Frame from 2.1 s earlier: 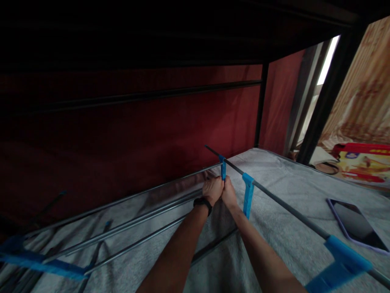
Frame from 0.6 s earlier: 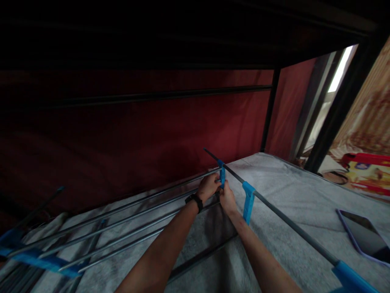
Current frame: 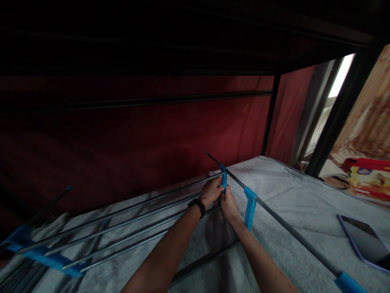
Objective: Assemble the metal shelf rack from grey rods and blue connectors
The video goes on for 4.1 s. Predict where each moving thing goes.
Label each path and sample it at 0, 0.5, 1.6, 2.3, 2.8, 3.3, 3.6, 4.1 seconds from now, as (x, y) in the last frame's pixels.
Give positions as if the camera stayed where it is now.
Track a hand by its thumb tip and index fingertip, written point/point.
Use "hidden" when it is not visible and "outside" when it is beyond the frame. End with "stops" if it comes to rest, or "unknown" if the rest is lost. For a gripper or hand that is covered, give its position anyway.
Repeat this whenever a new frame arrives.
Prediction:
grey rod shelf rack with blue connectors: (192, 236) (191, 241) (183, 247) (183, 248) (185, 249) (174, 254) (171, 265) hidden
left hand: (223, 189)/(225, 185) (223, 189)/(225, 184) (221, 185)/(225, 186) (221, 185)/(223, 190) (222, 184)/(224, 188) (211, 202)/(218, 187) (187, 241)/(194, 222) outside/(139, 287)

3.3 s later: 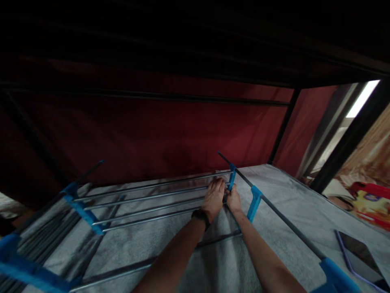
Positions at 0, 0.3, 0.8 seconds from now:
grey rod shelf rack with blue connectors: (180, 232) (173, 243) hidden
left hand: (218, 195)/(225, 183) (194, 222)/(201, 208) (145, 274)/(149, 251)

